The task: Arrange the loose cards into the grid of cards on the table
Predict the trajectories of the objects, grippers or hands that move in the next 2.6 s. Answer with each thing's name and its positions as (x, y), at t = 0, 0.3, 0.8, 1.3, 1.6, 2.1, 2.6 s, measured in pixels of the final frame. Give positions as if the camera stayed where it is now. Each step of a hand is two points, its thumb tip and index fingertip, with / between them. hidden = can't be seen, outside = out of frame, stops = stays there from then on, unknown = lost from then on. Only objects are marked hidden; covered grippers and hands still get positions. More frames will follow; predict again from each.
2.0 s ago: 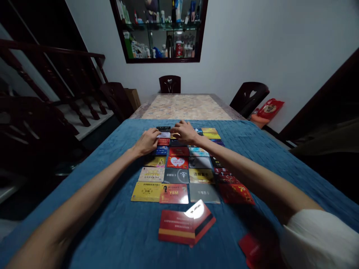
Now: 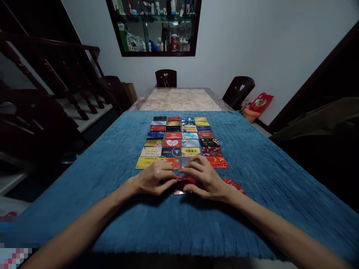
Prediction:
red card with dark stripe: (182, 181) (179, 174) (179, 170) (179, 167) (178, 164) stops
left hand: (176, 181)/(175, 184) (174, 172)/(176, 175) (167, 166)/(173, 165) (169, 165)/(175, 162) (168, 162)/(175, 160) (168, 161)/(173, 158) (170, 164)/(176, 152)
right hand: (182, 186)/(177, 174) (187, 173)/(181, 173) (191, 167)/(185, 165) (190, 166)/(185, 162) (187, 168)/(182, 157) (188, 165)/(180, 155) (190, 166)/(185, 153)

